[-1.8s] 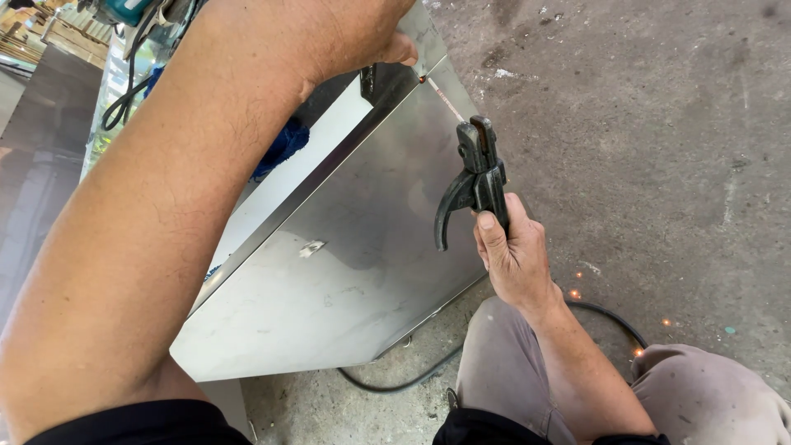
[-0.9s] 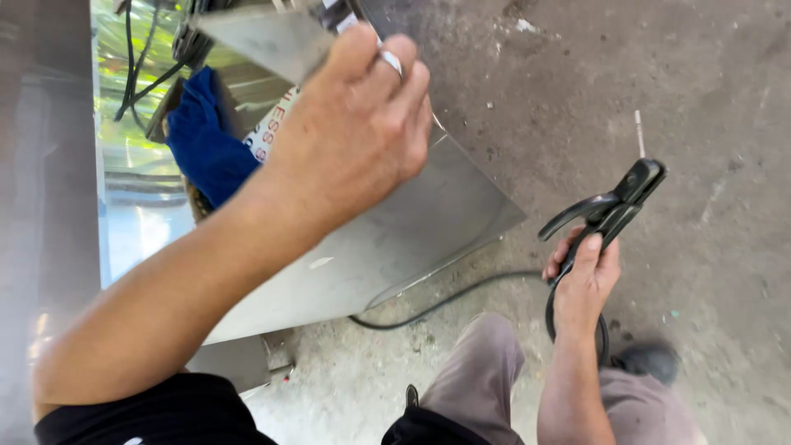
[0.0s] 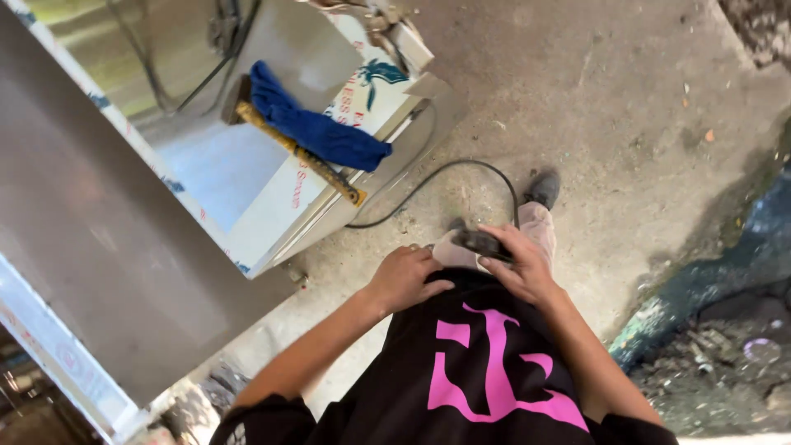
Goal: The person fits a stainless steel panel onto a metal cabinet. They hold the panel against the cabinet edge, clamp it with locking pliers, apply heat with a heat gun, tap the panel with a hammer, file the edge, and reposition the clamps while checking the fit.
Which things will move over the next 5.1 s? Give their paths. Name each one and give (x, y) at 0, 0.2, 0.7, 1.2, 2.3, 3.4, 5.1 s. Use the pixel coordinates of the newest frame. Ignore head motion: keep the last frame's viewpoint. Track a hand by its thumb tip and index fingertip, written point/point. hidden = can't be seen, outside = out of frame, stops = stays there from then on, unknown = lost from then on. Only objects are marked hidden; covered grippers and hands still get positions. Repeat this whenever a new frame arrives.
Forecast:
black welding electrode holder: (484, 245) (402, 204) (295, 102) (308, 120) stops
yellow-handled hammer: (289, 146) (289, 146) (272, 149) (251, 198) (422, 167) (716, 144) (432, 22)
left hand: (447, 290)/(435, 274) (406, 260)/(395, 262) (333, 201)/(338, 209) (324, 259)/(314, 263) (436, 84)/(432, 58) (449, 120)/(443, 149) (453, 82)/(429, 102)
right hand: (484, 257)/(486, 227) (412, 227)/(403, 187) (303, 134)/(297, 97) (256, 198)/(257, 149) (430, 138)/(425, 154) (694, 127)/(703, 134) (453, 30)/(458, 33)

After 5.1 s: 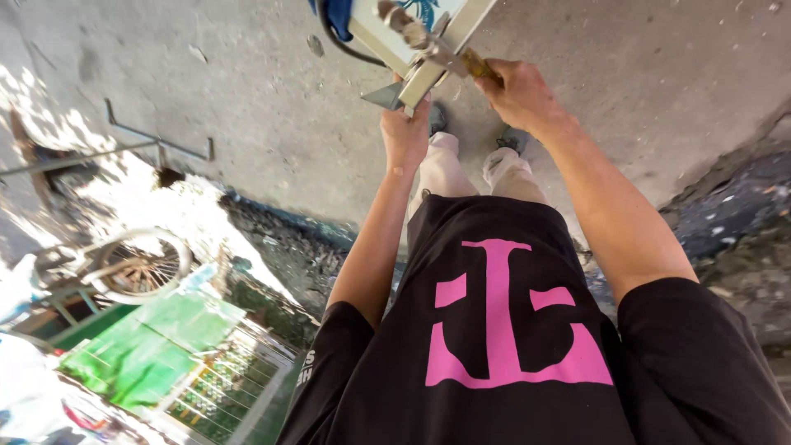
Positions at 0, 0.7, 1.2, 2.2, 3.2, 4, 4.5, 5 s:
yellow-handled hammer: (476, 67) outside outside hidden outside outside outside hidden
black locking pliers: outside outside outside hidden (479, 46) (473, 34) (468, 34) (473, 40)
left hand: (427, 95)/(407, 68) outside (342, 142)/(343, 145) (498, 200)/(493, 200) (501, 114)/(501, 115) (503, 131)/(504, 134) (500, 136)/(499, 137) (471, 111)/(446, 111)
right hand: (478, 84)/(479, 86) outside outside outside (509, 57)/(503, 54) (478, 54)/(483, 20) (472, 59)/(467, 25) (495, 27)/outside

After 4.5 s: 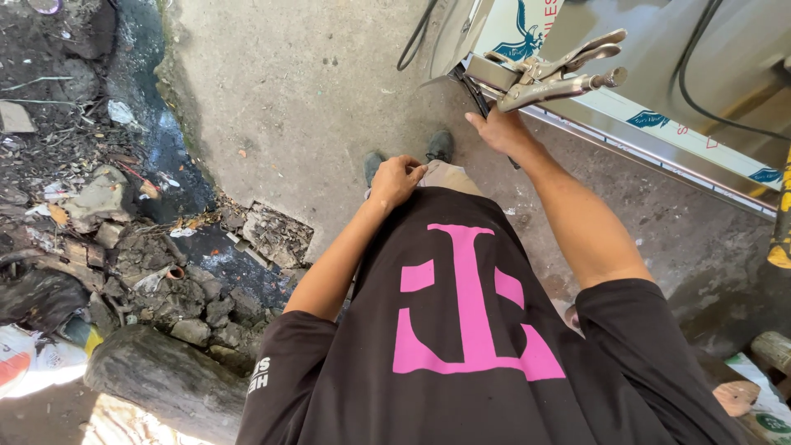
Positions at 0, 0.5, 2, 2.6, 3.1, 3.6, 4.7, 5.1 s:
yellow-handled hammer: (785, 204) hidden hidden hidden hidden (554, 256) (398, 86) (417, 84)
black locking pliers: (483, 106) (491, 116) (513, 144) stops
left hand: (424, 167)/(418, 165) (436, 135)/(426, 111) (445, 117)/(447, 88) (411, 99)/(413, 100) (433, 85)/(441, 42) (421, 28)/(422, 27) unknown
right hand: (468, 117)/(486, 102) (504, 131)/(517, 121) (473, 212)/(476, 219) (579, 261)/(577, 262) unknown

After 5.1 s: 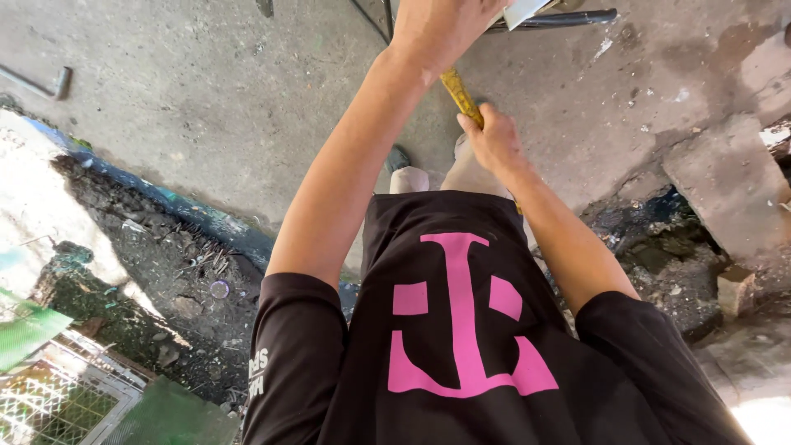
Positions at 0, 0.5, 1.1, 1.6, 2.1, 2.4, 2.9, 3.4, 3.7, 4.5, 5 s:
yellow-handled hammer: (460, 96) (476, 134) outside hidden hidden hidden hidden outside stops
right hand: (459, 117)/(477, 122) (481, 153)/(499, 149) outside unknown

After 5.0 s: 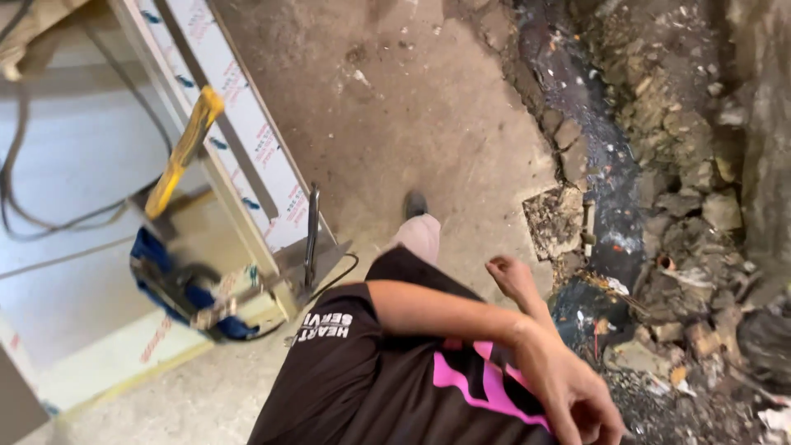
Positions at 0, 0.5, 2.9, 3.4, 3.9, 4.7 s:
steel try square with black stock: hidden hidden hidden hidden outside (450, 340)
left hand: outside (564, 118)/(606, 122) unknown
right hand: (488, 265)/(493, 264) (475, 122)/(480, 125) unknown

